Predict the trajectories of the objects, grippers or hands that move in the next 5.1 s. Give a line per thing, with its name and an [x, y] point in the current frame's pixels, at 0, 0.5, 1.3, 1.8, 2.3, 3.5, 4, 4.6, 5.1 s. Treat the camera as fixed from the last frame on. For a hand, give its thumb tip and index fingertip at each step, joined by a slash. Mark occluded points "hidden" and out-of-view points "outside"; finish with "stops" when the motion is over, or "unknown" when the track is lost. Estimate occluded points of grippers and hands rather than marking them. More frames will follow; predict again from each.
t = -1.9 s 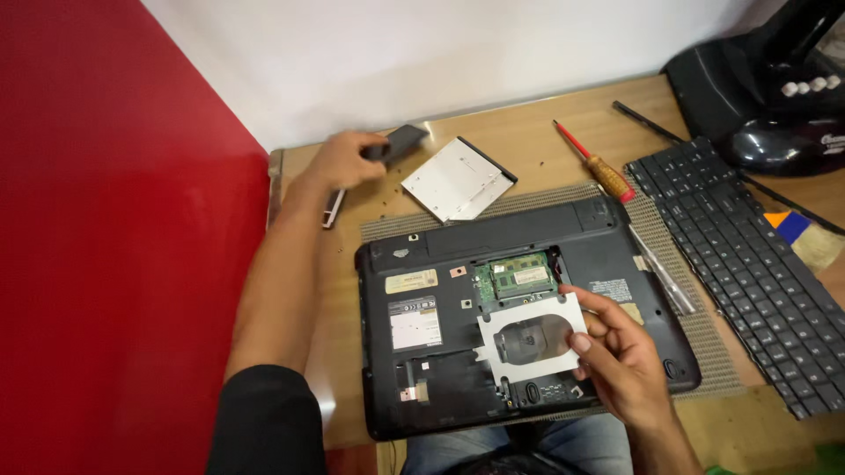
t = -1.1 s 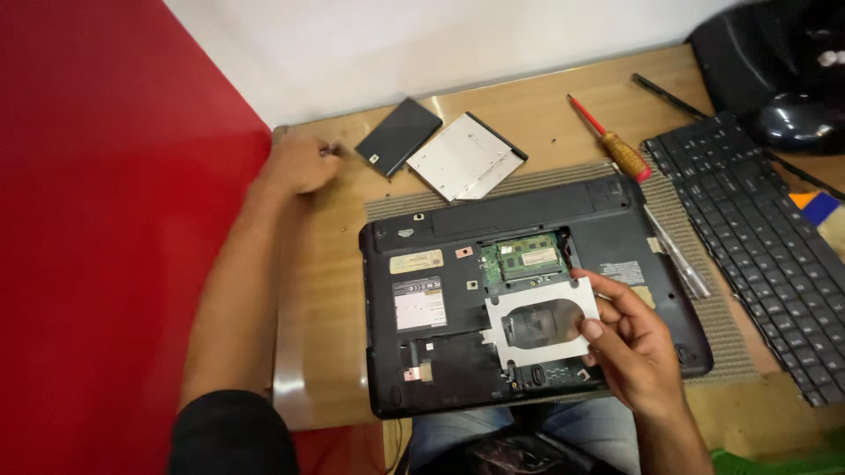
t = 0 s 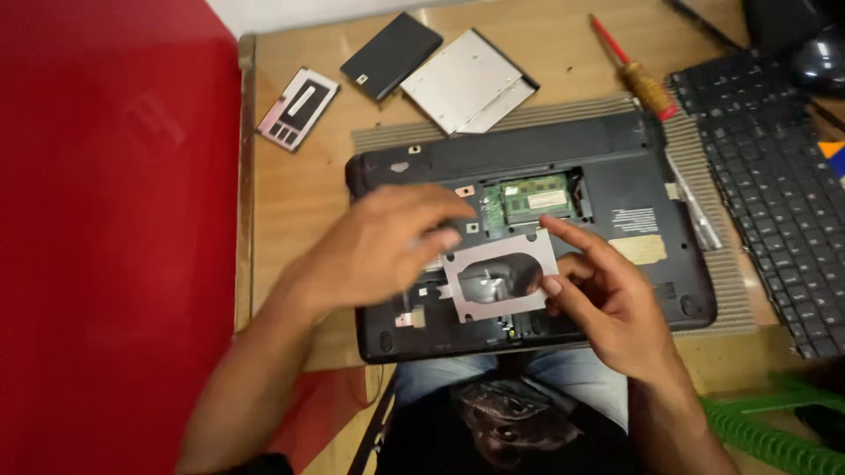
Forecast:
hard drive in silver caddy: [502, 277] [458, 297] [456, 315] [446, 310] [445, 308] [445, 308] [452, 308] [468, 301] [472, 285]
left hand: [456, 236]/[475, 223] [413, 273]/[450, 263] [458, 358]/[448, 295] [434, 356]/[412, 287] [432, 349]/[414, 295] [437, 336]/[416, 305] [465, 343]/[460, 301] [493, 341]/[471, 303] [496, 327]/[494, 317]
right hand: [552, 288]/[548, 227] [499, 316]/[498, 250] [498, 364]/[484, 280] [485, 354]/[477, 279] [487, 348]/[475, 297] [477, 348]/[466, 309] [543, 320]/[543, 291] [543, 310]/[539, 290] [547, 310]/[544, 291]

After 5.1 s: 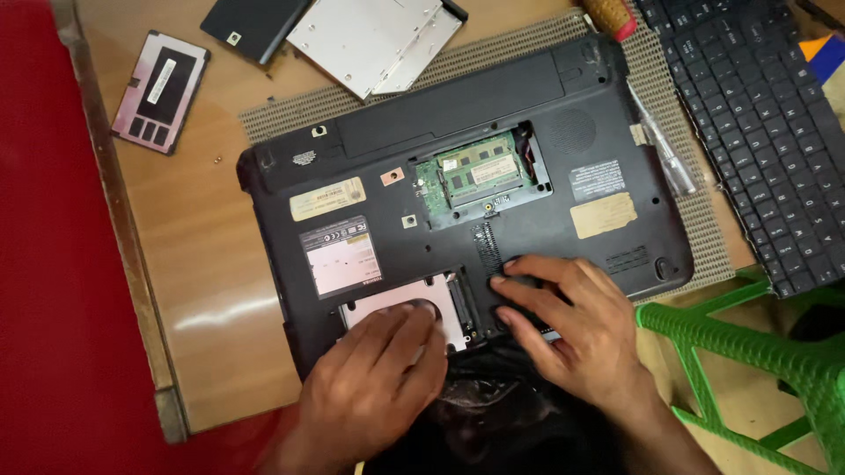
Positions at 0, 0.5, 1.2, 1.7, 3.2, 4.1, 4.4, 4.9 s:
hard drive in silver caddy: [407, 310] [441, 314] [388, 333] [352, 342] [375, 331] [410, 336] stops
red and yellow screwdriver: [607, 13] [607, 13] [607, 13] [607, 13] [607, 13] [607, 13] [607, 13] outside
left hand: [445, 350]/[441, 341] [453, 363]/[458, 315] [301, 372]/[349, 321] [322, 391]/[291, 368] [342, 397]/[328, 364] [386, 367]/[367, 350] [393, 380]/[364, 350] [158, 217]/[160, 189]
right hand: [504, 313]/[497, 291] [507, 315]/[502, 292] [503, 317]/[496, 294] [377, 389]/[351, 355] [384, 369]/[397, 333] [730, 148]/[739, 120] [690, 133]/[677, 130] [600, 1]/outside

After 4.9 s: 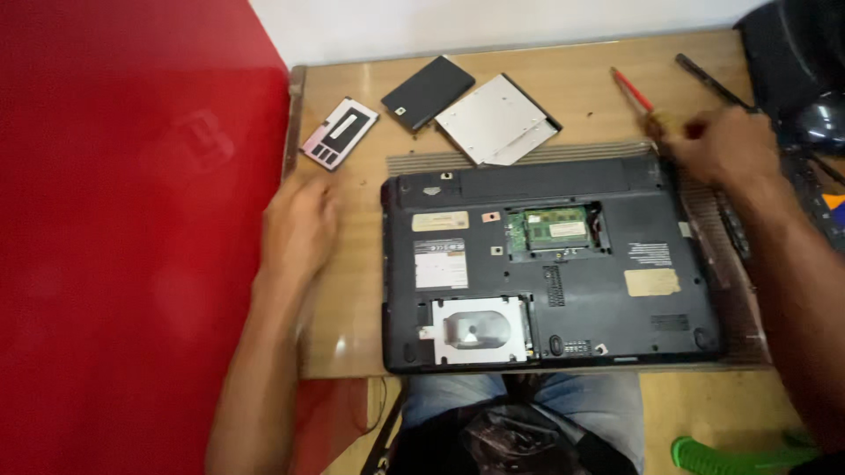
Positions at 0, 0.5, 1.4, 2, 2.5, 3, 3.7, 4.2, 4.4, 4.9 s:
red and yellow screwdriver: [659, 121] [738, 157] [641, 304] [620, 303] [604, 306] [597, 305] [490, 288] [443, 292] [425, 293] [401, 307]
left hand: [329, 207]/[336, 190] [352, 191]/[354, 192] [480, 314]/[485, 313] [475, 315]/[478, 313] [466, 320]/[466, 316] [459, 322]/[461, 318] [416, 336]/[425, 327] [397, 339]/[416, 330] [400, 340]/[415, 332] [424, 331]/[430, 321]
right hand: [661, 139]/[687, 142] [748, 217]/[741, 208] [718, 322]/[693, 287] [692, 319]/[674, 289] [670, 328]/[654, 295] [664, 328]/[652, 291] [526, 289]/[523, 260] [467, 301]/[465, 263] [440, 321]/[436, 270] [379, 358]/[432, 314]

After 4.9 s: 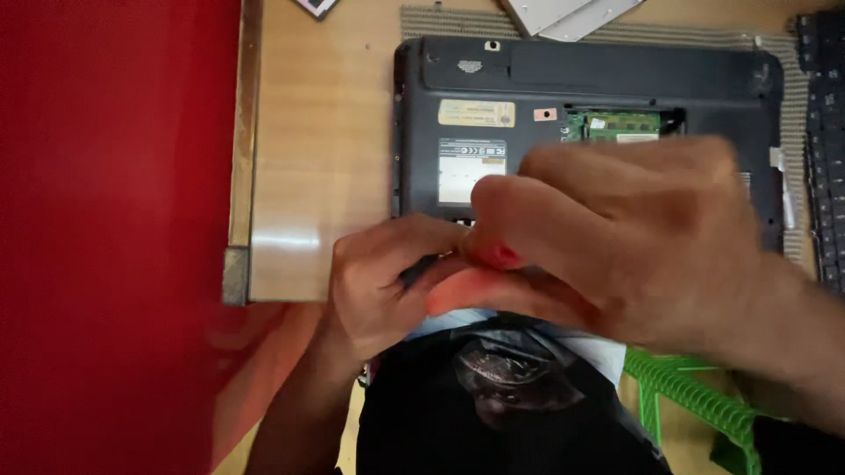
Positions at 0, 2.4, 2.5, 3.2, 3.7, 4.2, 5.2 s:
red and yellow screwdriver: [495, 248] hidden hidden hidden hidden hidden [785, 131]
left hand: [468, 264]/[477, 251] [479, 319]/[461, 331] [478, 318]/[463, 327] [482, 314]/[471, 326] [463, 322]/[465, 335] [494, 319]/[479, 286] [459, 267]/[436, 222]

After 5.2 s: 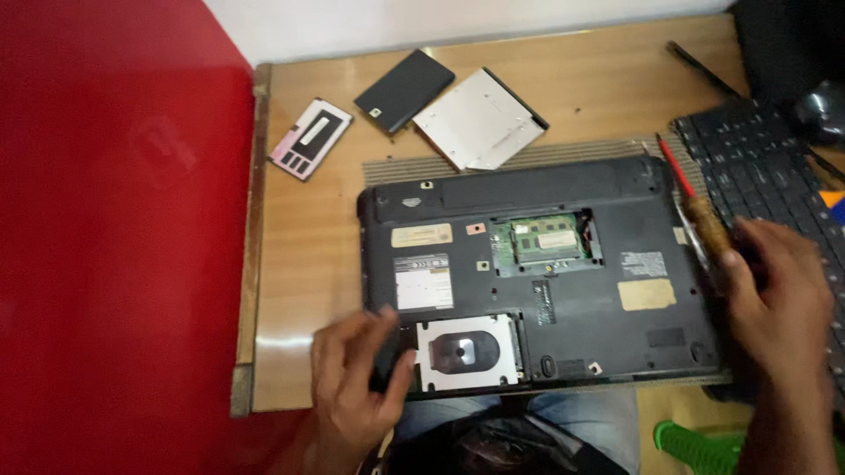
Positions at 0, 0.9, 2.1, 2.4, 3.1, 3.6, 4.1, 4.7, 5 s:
silver optical drive: [479, 120] [490, 128] [309, 267] [306, 251] [307, 262] [320, 265] [307, 251] [320, 280] [350, 239]
left hand: [413, 361]/[388, 327] [505, 152]/[514, 90] [250, 262]/[250, 279] [254, 246]/[252, 264] [250, 253]/[250, 265] [269, 250]/[261, 264] [258, 247]/[252, 264] [284, 270]/[275, 283] [357, 262]/[339, 261]
right hand: [735, 261]/[740, 231] [713, 290]/[704, 279] [708, 295]/[703, 277] [708, 291]/[706, 276] [716, 297]/[710, 278] [703, 296]/[705, 277] stops

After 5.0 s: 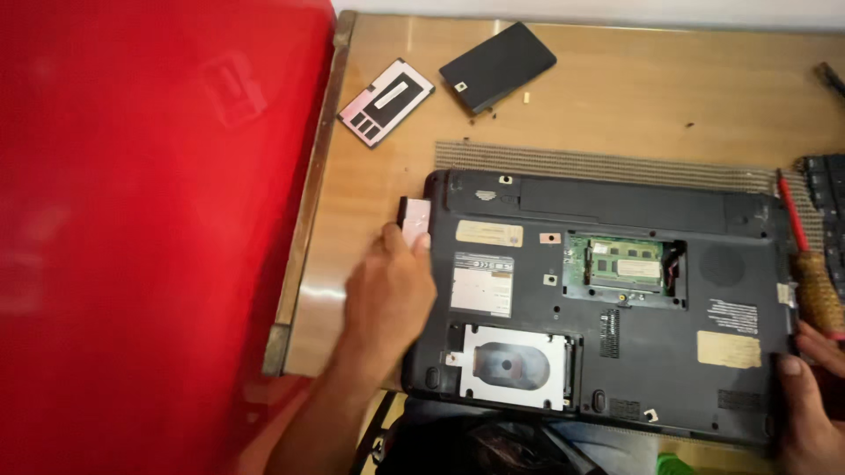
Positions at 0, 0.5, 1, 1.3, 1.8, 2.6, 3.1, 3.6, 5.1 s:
silver optical drive: [416, 224] [424, 229] [414, 260] [422, 260] hidden hidden hidden hidden hidden
black laptop: [601, 307] [601, 307] [601, 307] [601, 307] [601, 307] [601, 307] [598, 304] [612, 301] [636, 315]
left hand: [420, 250]/[400, 244] [426, 267]/[410, 261] [386, 257]/[395, 262] [384, 220]/[385, 174] [422, 232]/[413, 189] [512, 399]/[495, 303] [491, 425]/[487, 345] [635, 459]/[666, 339] [812, 222]/[686, 218]
right hand: [792, 369]/[805, 348] [801, 367]/[811, 350] [812, 358]/[811, 345] [797, 357]/[812, 332] [799, 357]/[816, 333] [812, 386]/[819, 356] [752, 463]/[824, 413] [756, 466]/[840, 415] [756, 474]/outside

